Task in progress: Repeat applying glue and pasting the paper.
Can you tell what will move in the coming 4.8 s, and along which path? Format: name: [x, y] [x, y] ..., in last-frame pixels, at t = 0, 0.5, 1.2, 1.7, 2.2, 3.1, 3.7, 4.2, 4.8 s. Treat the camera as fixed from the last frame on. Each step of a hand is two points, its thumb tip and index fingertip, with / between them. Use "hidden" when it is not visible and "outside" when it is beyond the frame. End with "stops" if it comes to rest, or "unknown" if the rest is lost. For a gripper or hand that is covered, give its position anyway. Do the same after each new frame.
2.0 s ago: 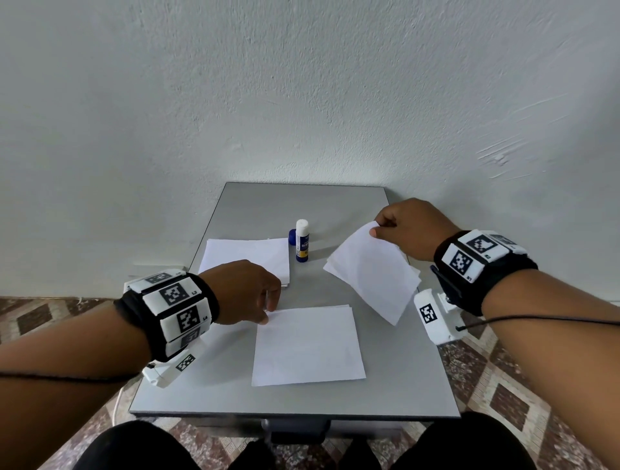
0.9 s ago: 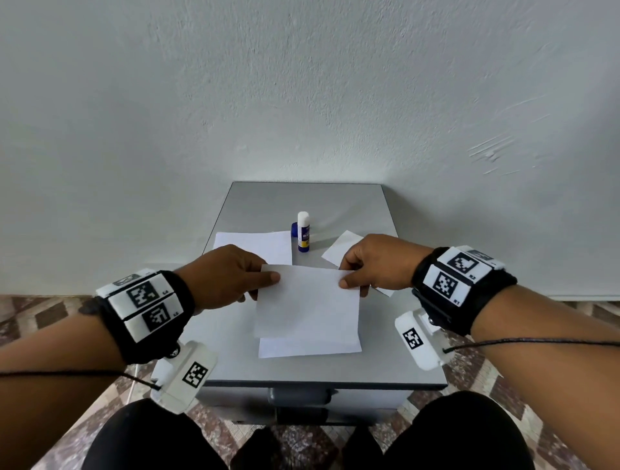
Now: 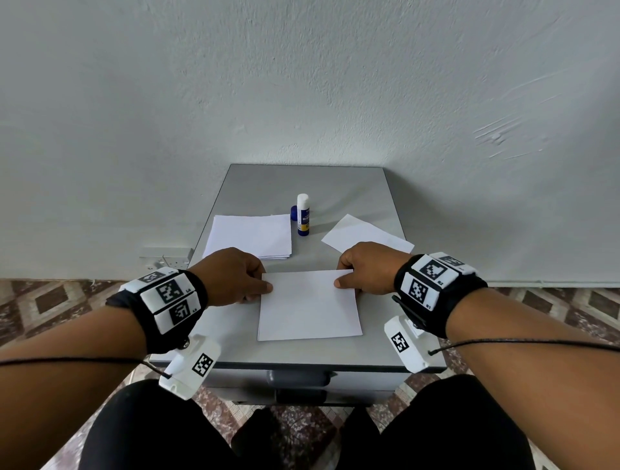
white paper sheet: [309, 305] [308, 306] [304, 307] [300, 314] [309, 319] [298, 309] [308, 304] stops
left hand: [269, 288]/[258, 290] [270, 290]/[257, 283] [272, 290]/[259, 276] [274, 277]/[260, 265] [282, 282]/[270, 271] [282, 281]/[269, 273] [281, 283]/[268, 273] [282, 278]/[275, 266] [286, 273]/[282, 267]
right hand: [335, 280]/[341, 282] [334, 280]/[340, 279] [320, 317]/[335, 279] [321, 318]/[298, 280] [304, 297]/[284, 269] [336, 311]/[289, 301] [329, 323]/[339, 278] [334, 327]/[347, 281] [335, 326]/[346, 279]

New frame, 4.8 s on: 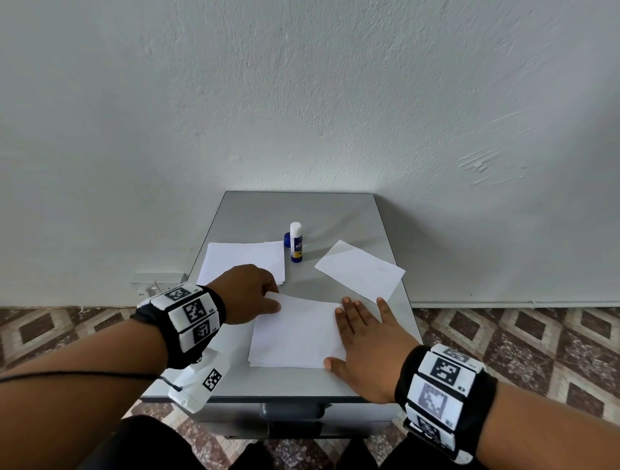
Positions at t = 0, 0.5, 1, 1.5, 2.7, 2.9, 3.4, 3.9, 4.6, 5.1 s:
white paper sheet: [302, 332] [290, 307] [232, 259] [238, 254] [261, 258] stops
glue stick: [295, 242] [295, 242] [295, 242] [295, 242] [286, 234] [280, 238] [317, 266] [335, 285] [262, 287] [244, 268]
left hand: [280, 301]/[275, 295] [256, 286]/[260, 286] [210, 250]/[211, 247] [223, 243]/[213, 236] [293, 232]/[281, 230] [283, 235]/[289, 240] [323, 265]/[324, 261] [340, 287]/[333, 280] [267, 287]/[262, 287] [247, 266]/[244, 267]
right hand: [329, 355]/[339, 307] [334, 307]/[338, 280] [327, 359]/[317, 339] [326, 358]/[318, 340] [327, 341]/[323, 325] [330, 346]/[331, 331] [334, 355]/[339, 320] [334, 356]/[337, 323] [332, 354]/[335, 320] [319, 344]/[326, 327]

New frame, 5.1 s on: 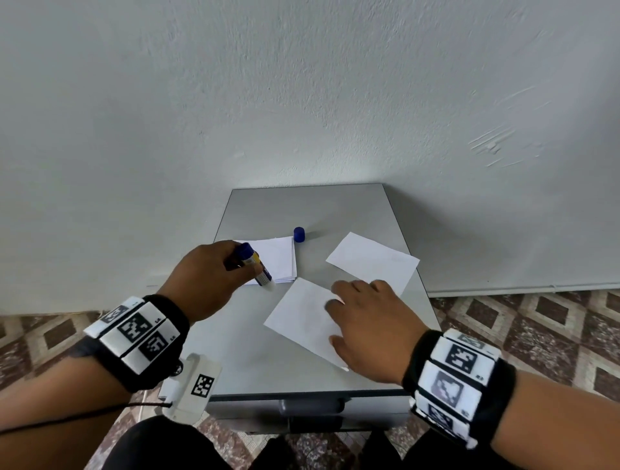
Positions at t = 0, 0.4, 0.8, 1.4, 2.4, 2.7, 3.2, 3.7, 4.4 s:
white paper sheet: [318, 323] [316, 337] [315, 339] [319, 340] [311, 340] [313, 334] [326, 326] [315, 339] [313, 335]
glue stick: [255, 265] [293, 270] [312, 272] [250, 268] [318, 275] [286, 301] [251, 278] [297, 277] [270, 318]
left hand: [258, 263]/[255, 264] [296, 266]/[288, 264] [315, 270]/[301, 272] [256, 265]/[247, 270] [321, 272]/[308, 275] [292, 301]/[285, 305] [255, 274]/[251, 277] [302, 272]/[292, 271] [278, 316]/[268, 314]
right hand: [335, 338]/[341, 320] [318, 340]/[317, 314] [317, 342]/[321, 310] [323, 340]/[330, 313] [324, 325]/[331, 305] [324, 324]/[334, 307] [340, 330]/[357, 320] [324, 321]/[310, 308] [322, 323]/[312, 312]

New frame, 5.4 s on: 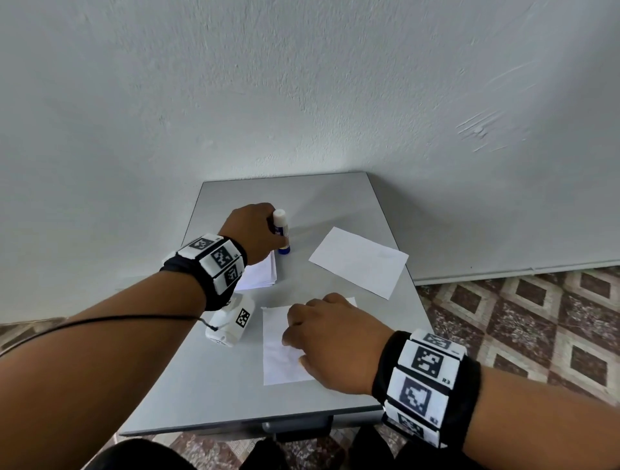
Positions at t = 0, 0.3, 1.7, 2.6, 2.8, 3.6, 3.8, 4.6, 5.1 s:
white paper sheet: [288, 351] [285, 353] [315, 364] hidden hidden hidden hidden hidden hidden
white paper sheet: [358, 262] [358, 262] [323, 307] [312, 336] [311, 336] [313, 337] [312, 339] [303, 340] [299, 366]
left hand: [285, 239]/[272, 229] [288, 241]/[275, 222] [254, 296]/[253, 303] [261, 319]/[252, 324] [262, 316]/[252, 324] [265, 325]/[252, 316] [264, 325]/[248, 314] [261, 323]/[248, 320] [276, 309]/[257, 300]
right hand: [305, 350]/[289, 342] [302, 351]/[288, 342] [352, 285]/[351, 285] [339, 306]/[341, 306] [338, 307]/[341, 307] [339, 310]/[341, 308] [318, 305]/[324, 275] [306, 355]/[333, 319] [329, 344]/[273, 329]

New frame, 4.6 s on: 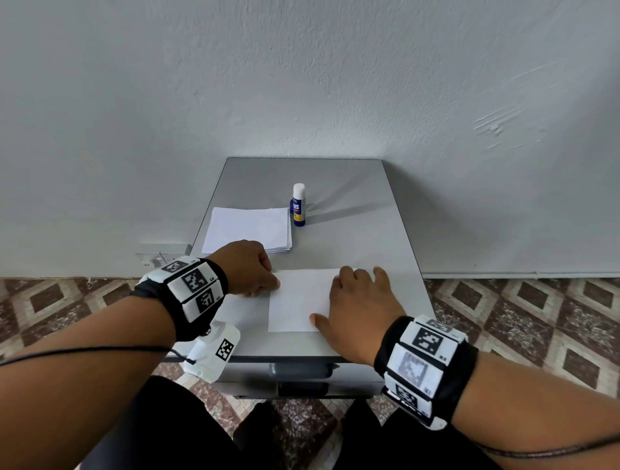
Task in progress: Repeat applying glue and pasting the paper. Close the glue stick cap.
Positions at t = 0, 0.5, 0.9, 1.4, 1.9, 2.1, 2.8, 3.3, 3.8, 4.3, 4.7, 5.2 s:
white paper sheet: [312, 299] [307, 321] [311, 320] [298, 305] [299, 296] [309, 290] [314, 287] [298, 286] [247, 226] [230, 227] stops
glue stick: [298, 205] [298, 205] [298, 205] [298, 205] [298, 205] [298, 205] [298, 205] [298, 205] [298, 205] [298, 205] [301, 204] [305, 187]
left hand: [276, 282]/[264, 278] [291, 270]/[273, 262] [290, 272]/[271, 266] [270, 270]/[262, 264] [282, 277]/[265, 267] [280, 277]/[265, 267] [300, 268]/[276, 268] [267, 258]/[264, 260] [221, 203]/[225, 203] [259, 194]/[252, 185] [306, 213]/[296, 205] [308, 199]/[297, 198]
right hand: [315, 309]/[340, 284] [336, 304]/[287, 287] [316, 317]/[313, 273] [304, 324]/[291, 290] [301, 305]/[290, 264] [315, 302]/[323, 260] [333, 299]/[343, 258] [329, 291]/[348, 258] [334, 300]/[345, 254] [322, 247]/[329, 234] [324, 199]/[327, 193] [303, 187]/[312, 187]

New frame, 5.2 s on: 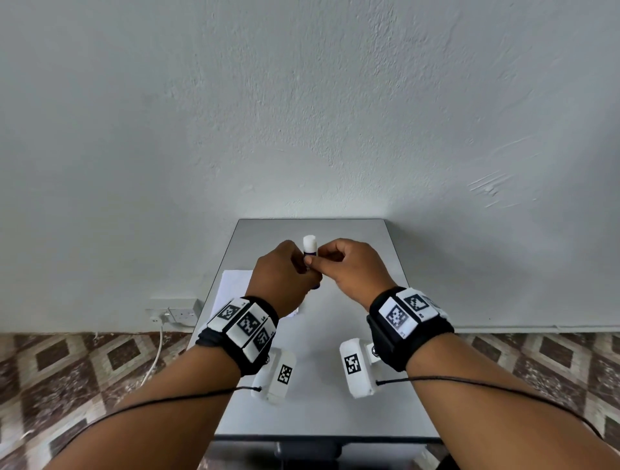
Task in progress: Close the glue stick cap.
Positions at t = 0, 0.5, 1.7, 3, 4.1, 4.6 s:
glue stick: [310, 256] [321, 267] [321, 272] [321, 277] [332, 276] [327, 279]
blue glue stick cap: [299, 268] [299, 268] [299, 268] [299, 268] hidden [316, 242]
left hand: [313, 267]/[303, 266] [328, 289]/[308, 294] [328, 295]/[317, 296] [328, 295]/[314, 300] [310, 268]/[306, 266] [312, 230]/[319, 230]
right hand: [308, 256]/[317, 254] [317, 256]/[322, 263] [320, 259]/[321, 260] [319, 263]/[321, 263] [331, 264]/[333, 266] [324, 266]/[327, 270]

